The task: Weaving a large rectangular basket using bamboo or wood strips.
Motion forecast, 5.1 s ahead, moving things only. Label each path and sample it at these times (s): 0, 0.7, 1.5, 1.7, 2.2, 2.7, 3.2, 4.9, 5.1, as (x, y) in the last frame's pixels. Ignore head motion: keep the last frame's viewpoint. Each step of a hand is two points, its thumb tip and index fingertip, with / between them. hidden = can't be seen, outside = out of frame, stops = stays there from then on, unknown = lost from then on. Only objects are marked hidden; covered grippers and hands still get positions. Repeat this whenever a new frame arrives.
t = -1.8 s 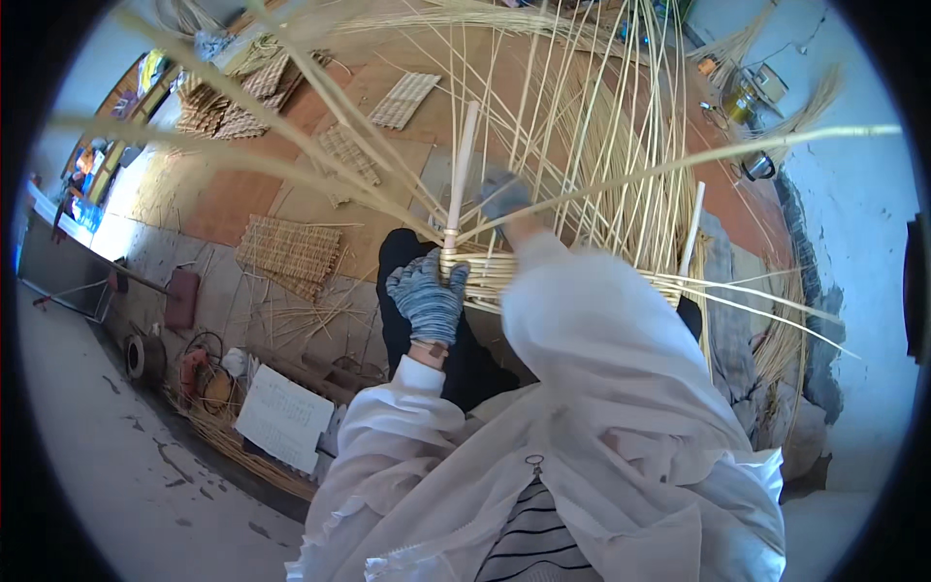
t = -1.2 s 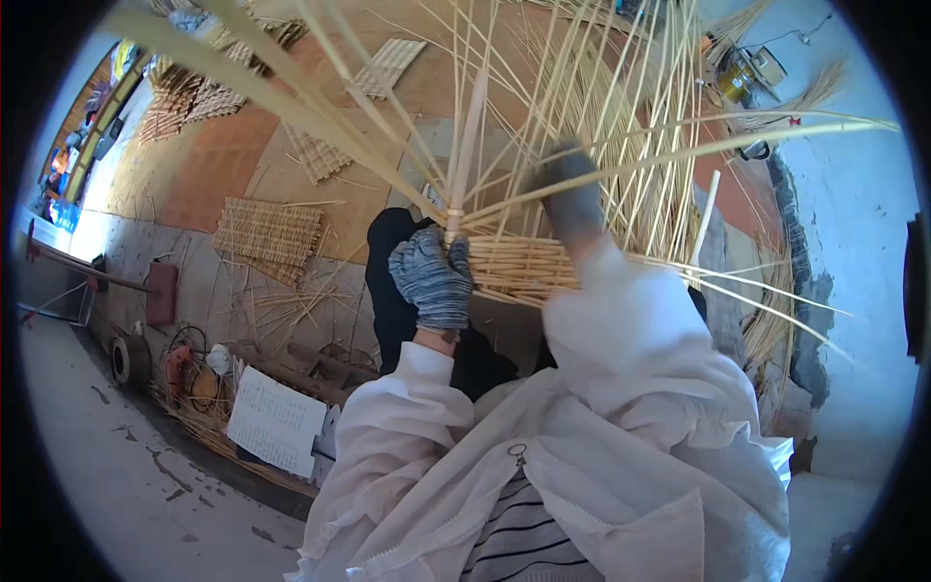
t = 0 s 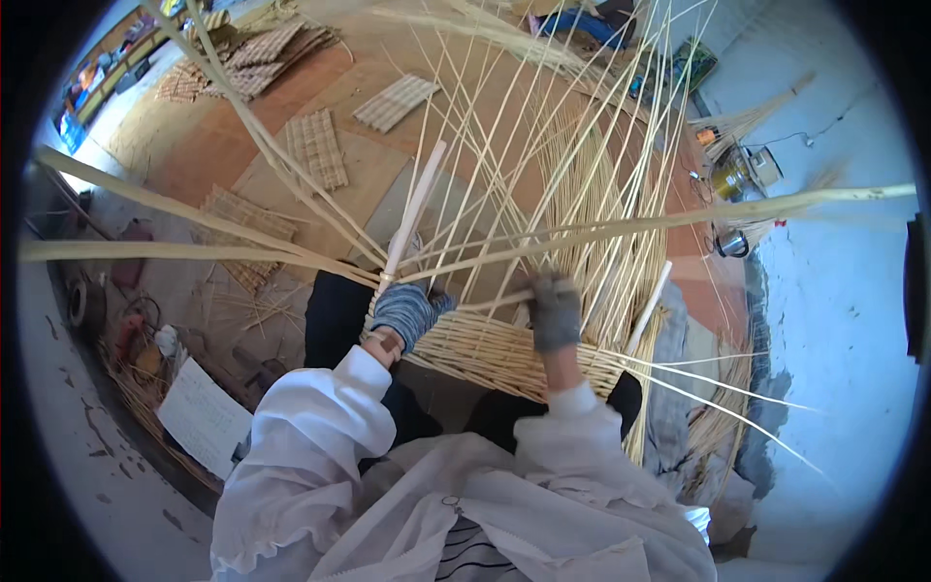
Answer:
woven wicker basket: (506, 349) (489, 346) (511, 355) (497, 366) (488, 351) (517, 363) (524, 363) (485, 358) (518, 363)
left hand: (449, 292)/(433, 281) (451, 286)/(430, 277) (509, 319)/(489, 310) (496, 331)/(477, 319) (503, 297)/(479, 305) (545, 322)/(524, 311) (553, 316)/(538, 307) (455, 303)/(446, 298) (331, 282)/(336, 278)
right hand: (536, 271)/(533, 270) (553, 276)/(546, 264) (593, 316)/(595, 320) (589, 329)/(590, 329) (605, 304)/(597, 306) (604, 333)/(612, 336) (646, 329)/(655, 315) (506, 339)/(515, 331) (627, 319)/(641, 316)

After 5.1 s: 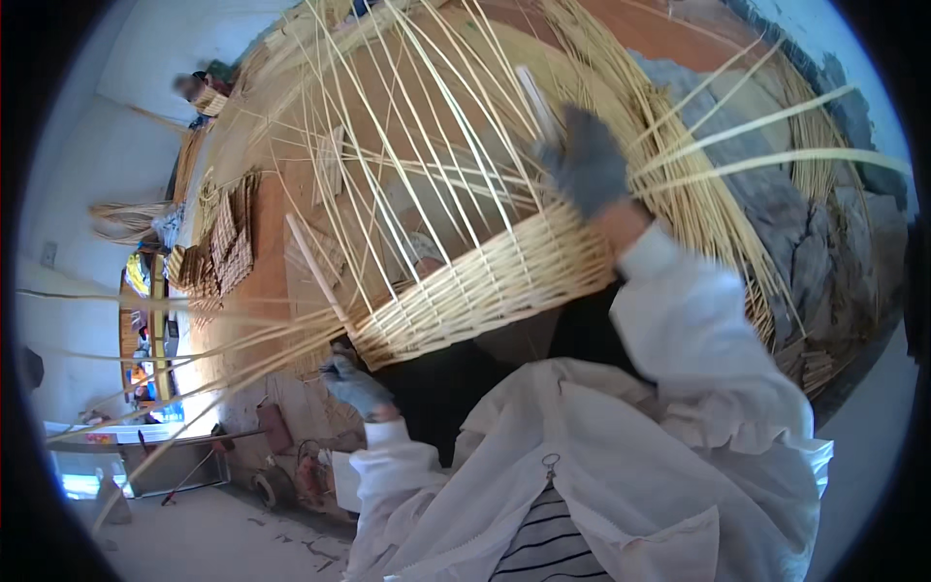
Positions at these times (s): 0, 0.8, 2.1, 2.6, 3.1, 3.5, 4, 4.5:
woven wicker basket: (480, 287) (532, 185) (480, 286) (489, 280) (465, 274) (447, 273) (416, 294) (457, 277)
left hand: (341, 342)/(344, 336) (308, 275)/(332, 287) (460, 344)/(417, 294) (441, 328)/(433, 278) (376, 318)/(345, 311) (377, 298)/(352, 294) (375, 288)/(361, 284) (377, 299)/(364, 286)
right hand: (542, 159)/(562, 140) (608, 42)/(625, 46) (454, 260)/(462, 241) (453, 256)/(483, 244) (443, 238)/(480, 222) (392, 261)/(418, 231) (298, 311)/(318, 294) (428, 259)/(425, 252)

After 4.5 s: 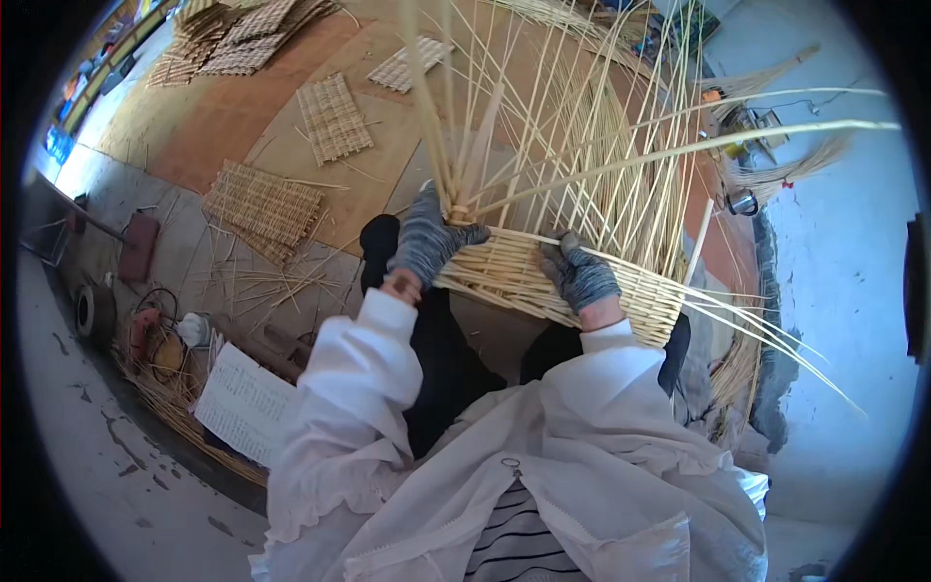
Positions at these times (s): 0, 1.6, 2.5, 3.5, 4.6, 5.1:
woven wicker basket: (545, 276) (553, 290) (570, 292) (574, 297) (604, 302) (564, 287)
left hand: (483, 235)/(462, 207) (466, 236)/(445, 217) (489, 321)/(482, 285) (537, 250)/(524, 239) (610, 232)/(591, 201) (548, 240)/(544, 229)
right hand: (564, 250)/(557, 239) (613, 230)/(605, 227) (518, 377)/(517, 353) (633, 263)/(636, 261) (658, 244)/(652, 243) (638, 254)/(640, 252)

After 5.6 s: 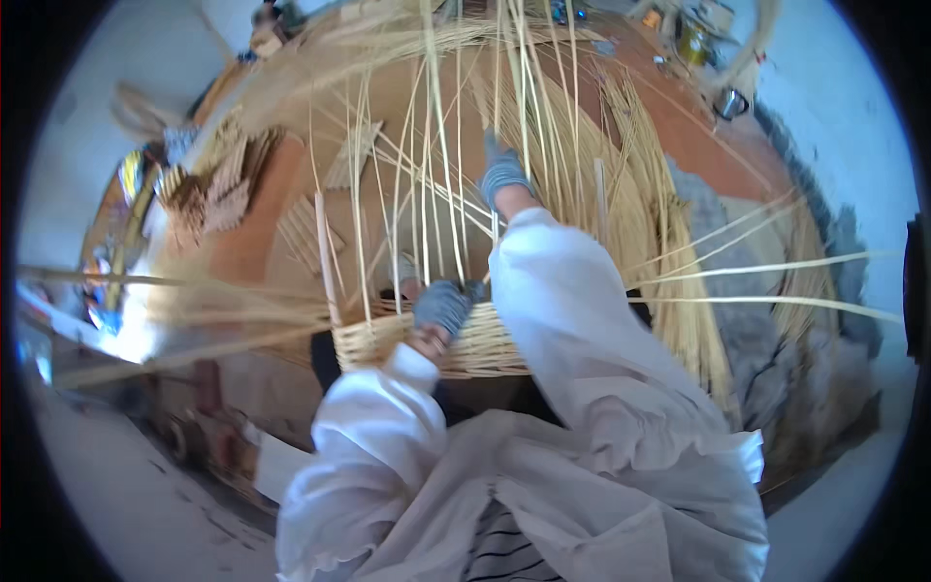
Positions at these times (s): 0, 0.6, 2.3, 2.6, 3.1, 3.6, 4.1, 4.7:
woven wicker basket: (477, 338) (497, 341) (492, 338) (461, 325) (428, 342) (431, 333) (436, 346) (445, 342)
left hand: (478, 286)/(462, 297) (534, 270)/(503, 253) (557, 273)/(515, 276) (552, 277)/(520, 270) (346, 331)/(327, 310) (356, 339)/(348, 309) (401, 308)/(391, 303) (405, 287)/(377, 282)
right hand: (480, 176)/(488, 139) (632, 257)/(634, 251) (612, 259)/(612, 261) (633, 257)/(624, 266) (368, 314)/(377, 307) (458, 286)/(459, 278) (428, 241)/(433, 232) (446, 271)/(446, 264)

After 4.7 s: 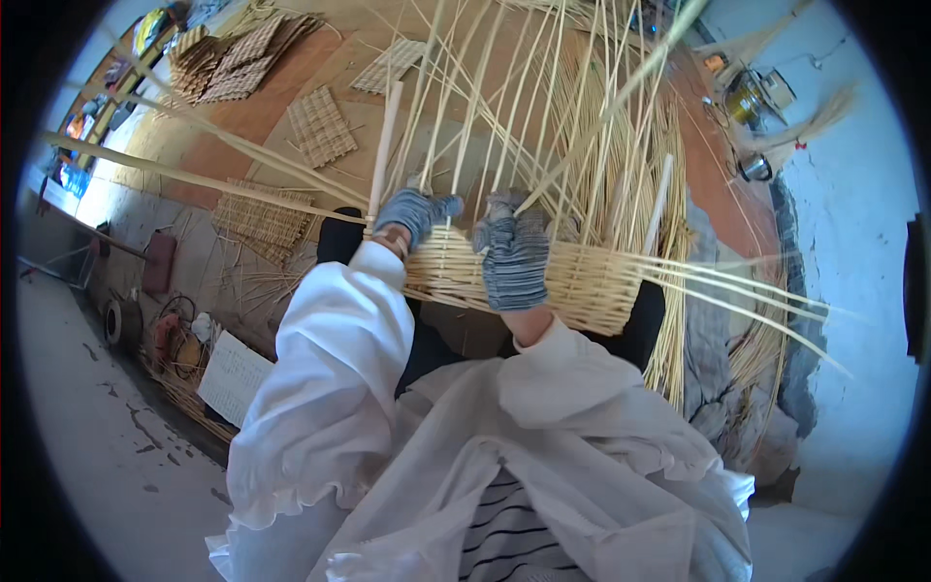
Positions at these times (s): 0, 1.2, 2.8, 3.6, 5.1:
woven wicker basket: (495, 276) (513, 273) (509, 285) (521, 275) (498, 279)
left hand: (465, 208)/(428, 194) (555, 215)/(507, 175) (632, 299)/(616, 255) (649, 268)/(629, 258) (614, 283)/(605, 237)
right hand: (530, 208)/(530, 202) (632, 233)/(635, 222) (713, 267)/(712, 261) (734, 310)/(716, 307) (680, 181)/(679, 193)

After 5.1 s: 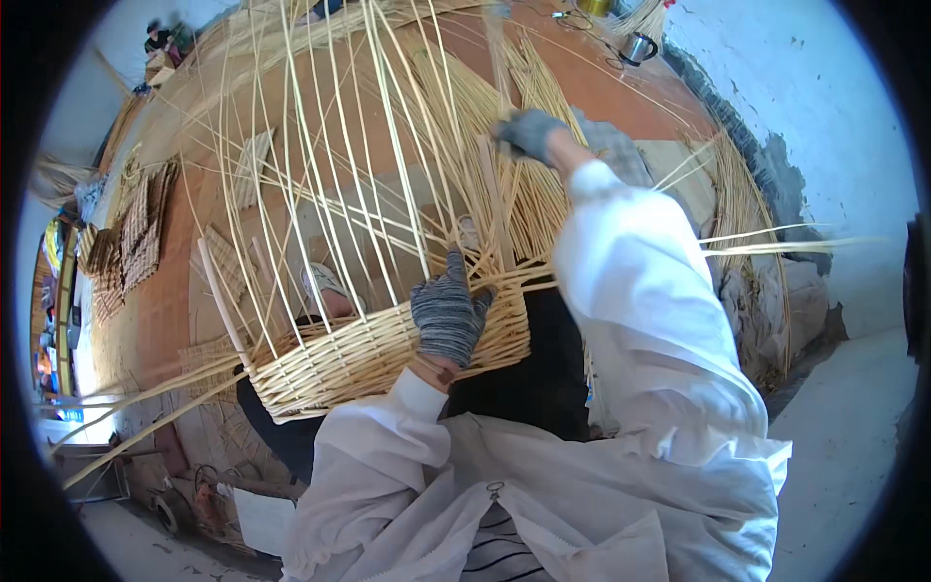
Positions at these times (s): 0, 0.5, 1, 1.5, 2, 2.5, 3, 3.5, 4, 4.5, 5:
purple-handled pruning shears: hidden hidden hidden hidden (559, 387) (559, 387) (579, 425) (635, 365) (586, 339) (477, 302) (471, 312)
loose wicker strip: (500, 80) (623, 156) (586, 176) (655, 345) (433, 137) (389, 188) (427, 287) (571, 263) (439, 222) (406, 174) (438, 182)
left hand: (489, 292)/(452, 252) (476, 297)/(464, 286) (544, 309)/(540, 312) (449, 372)/(460, 357) (434, 241)/(428, 218) (413, 303)/(400, 288) (477, 394)/(483, 388) (557, 423)/(566, 409) (474, 406)/(480, 396) (405, 287)/(398, 291) (407, 300)/(393, 301)
right hand: (505, 132)/(513, 145) (582, 182)/(554, 186) (573, 158)/(557, 168) (584, 355)/(568, 343) (604, 420)/(602, 418) (557, 417)/(561, 416) (585, 424)/(577, 422) (664, 410)/(646, 431) (545, 379)/(532, 364) (478, 318)/(489, 343) (479, 351)/(493, 358)

